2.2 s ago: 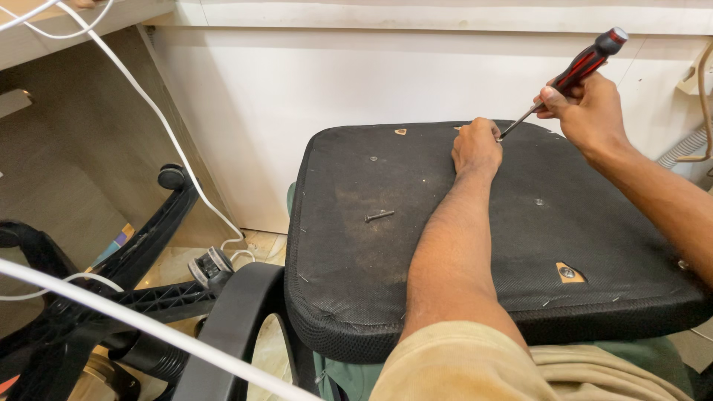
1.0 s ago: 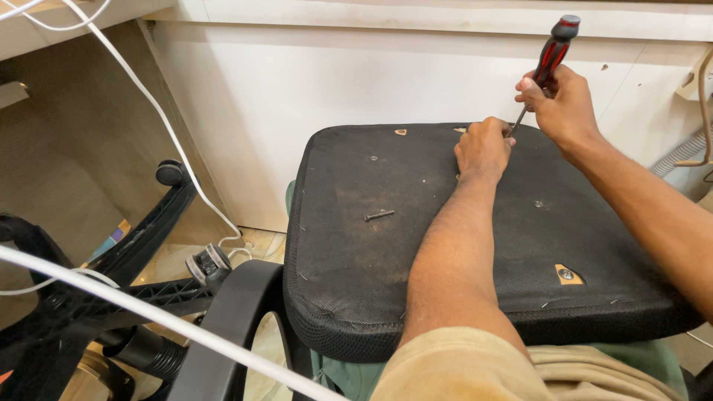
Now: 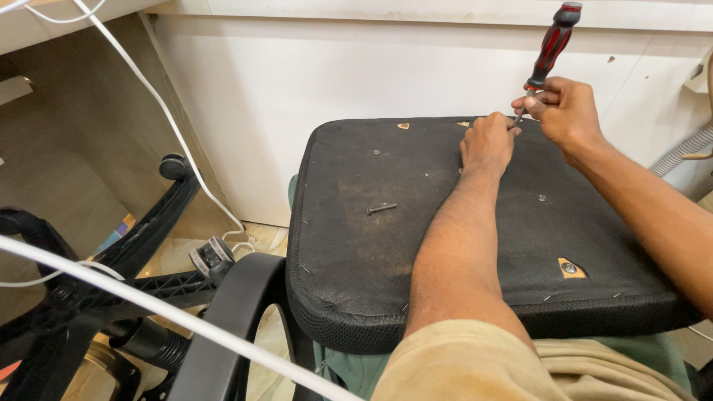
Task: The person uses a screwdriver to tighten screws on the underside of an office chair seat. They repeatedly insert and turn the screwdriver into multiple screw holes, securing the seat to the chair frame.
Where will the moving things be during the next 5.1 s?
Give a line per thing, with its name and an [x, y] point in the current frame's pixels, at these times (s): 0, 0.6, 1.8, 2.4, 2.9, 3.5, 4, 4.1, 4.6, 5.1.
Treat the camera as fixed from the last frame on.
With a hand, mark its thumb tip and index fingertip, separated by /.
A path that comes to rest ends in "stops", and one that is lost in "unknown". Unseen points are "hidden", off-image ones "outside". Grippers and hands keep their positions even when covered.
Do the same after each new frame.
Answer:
red and black screwdriver: [543, 68] [543, 71] [532, 70] [535, 69] [533, 68] [538, 71] [529, 68] stops
left hand: [518, 131]/[513, 135] [519, 135]/[512, 134] [508, 138]/[499, 135] [512, 127]/[506, 129] [509, 130]/[504, 130] [510, 129]/[501, 130] [513, 125]/[501, 128] [513, 124]/[501, 126] [510, 124]/[504, 129] [514, 125]/[508, 129]
right hand: [527, 100]/[526, 90] [522, 107]/[526, 106] [511, 104]/[515, 104] [512, 107]/[508, 107] [511, 106]/[513, 109] [515, 107]/[511, 109] [507, 107]/[513, 109] [507, 107]/[514, 109] [516, 103]/[511, 98] [509, 105]/[516, 103]

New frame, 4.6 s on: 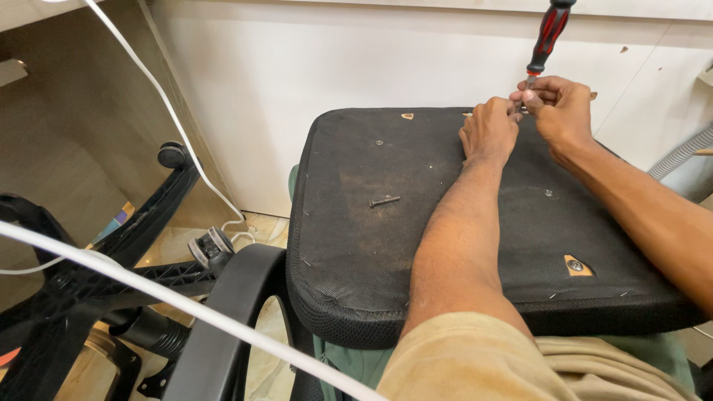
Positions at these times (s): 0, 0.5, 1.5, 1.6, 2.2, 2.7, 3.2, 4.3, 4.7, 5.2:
right hand: [525, 94]/[521, 88] [518, 95]/[526, 93] [521, 95]/[530, 96] [519, 94]/[523, 94] [521, 92]/[527, 93] [517, 93]/[513, 92] [518, 94]/[526, 94] [518, 95]/[524, 95] [523, 89]/[516, 84] [525, 92]/[535, 88]

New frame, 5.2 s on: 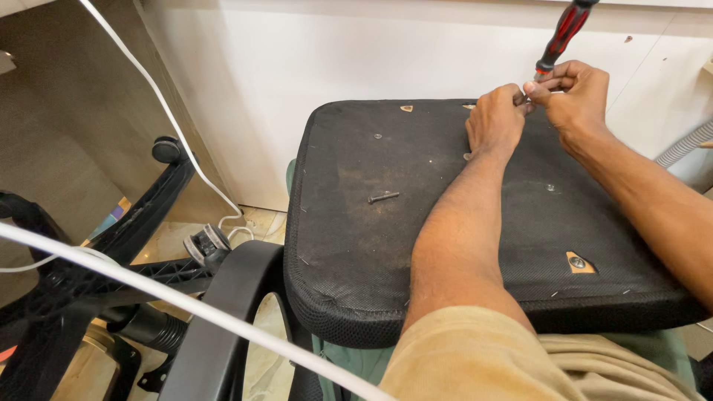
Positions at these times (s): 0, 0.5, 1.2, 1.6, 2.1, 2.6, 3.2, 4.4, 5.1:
red and black screwdriver: [551, 53] [535, 50] [554, 54] [546, 53] [544, 51] [561, 52] [546, 52] [548, 53] [557, 56]
right hand: [527, 84]/[538, 80] [538, 63]/[531, 59] [528, 69]/[553, 55] [531, 66]/[525, 52] [539, 62]/[532, 55] [536, 65]/[564, 56] [535, 62]/[531, 46] [544, 62]/[545, 47] [541, 59]/[543, 46]

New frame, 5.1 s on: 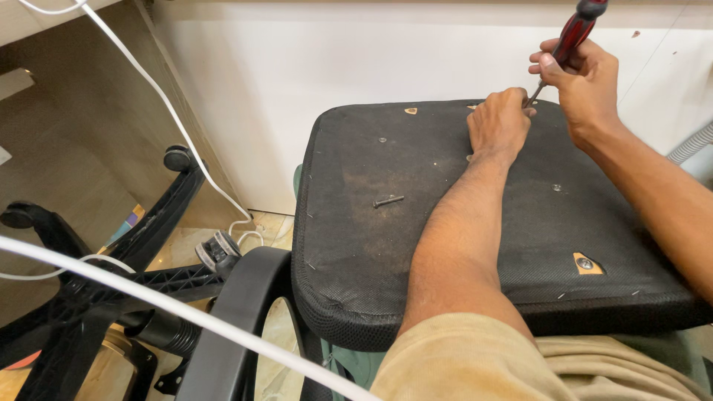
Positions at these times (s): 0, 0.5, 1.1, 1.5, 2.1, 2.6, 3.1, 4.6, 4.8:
red and black screwdriver: [560, 56] [550, 57] [534, 59] [548, 55] [555, 59] [554, 55] [541, 55] [564, 43] [556, 47]
left hand: [532, 109]/[523, 111] [527, 113]/[521, 114] [528, 108]/[518, 114] [525, 113]/[522, 111] [527, 113]/[525, 105] [533, 107]/[524, 103] [524, 108]/[526, 105] [537, 103]/[528, 97] [534, 106]/[530, 109]
right hand: [544, 59]/[546, 46] [530, 68]/[556, 56] [541, 65]/[538, 42] [539, 65]/[548, 53] [537, 65]/[534, 51] [535, 67]/[550, 58] [537, 66]/[529, 60] [538, 61]/[562, 56] [536, 70]/[550, 63]

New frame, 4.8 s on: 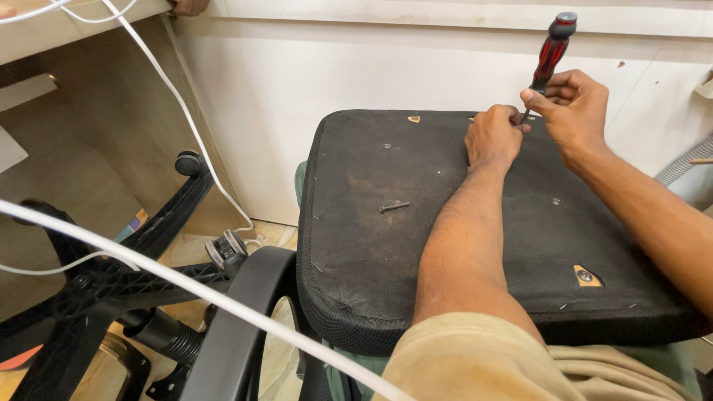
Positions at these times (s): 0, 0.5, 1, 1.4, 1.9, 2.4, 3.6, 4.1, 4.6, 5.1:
red and black screwdriver: [544, 72] [545, 72] [544, 74] [566, 71] [569, 71] [555, 75] [517, 89] [495, 92] [506, 85] [505, 87]
left hand: [524, 125]/[521, 127] [523, 124]/[518, 125] [523, 126]/[513, 126] [535, 126]/[523, 129] [543, 125]/[532, 125] [533, 126]/[528, 121] [501, 136]/[490, 133] [494, 137]/[485, 136] [493, 135]/[485, 131] [483, 107]/[480, 105]
right hand: [526, 93]/[539, 87] [533, 84]/[533, 81] [523, 90]/[539, 87] [548, 88]/[556, 71] [544, 78]/[569, 82] [542, 88]/[536, 81] [496, 105]/[501, 111] [496, 118]/[492, 117] [489, 116]/[491, 117] [489, 118]/[496, 118]

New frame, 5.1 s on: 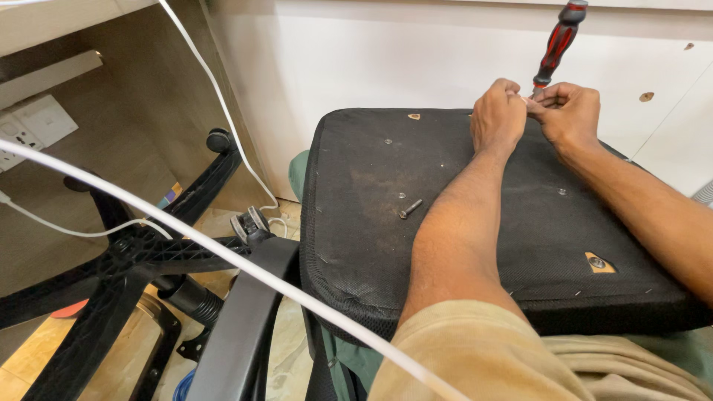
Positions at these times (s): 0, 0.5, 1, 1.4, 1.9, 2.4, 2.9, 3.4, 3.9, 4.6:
left hand: [519, 88]/[517, 87] [566, 67]/[544, 66] [561, 76]/[537, 59] [555, 79]/[535, 58] [554, 77]/[536, 66] [559, 79]/[539, 75] [544, 75]/[536, 69] [545, 77]/[541, 55] [548, 79]/[543, 62] [561, 82]/[541, 70]
right hand: [526, 101]/[534, 101] [528, 115]/[525, 109] [529, 111]/[530, 110] [528, 114]/[532, 111] [531, 112]/[528, 111] [534, 113]/[534, 111] [529, 110]/[524, 109] [534, 115]/[533, 109] [529, 116]/[533, 113] [533, 109]/[529, 108]

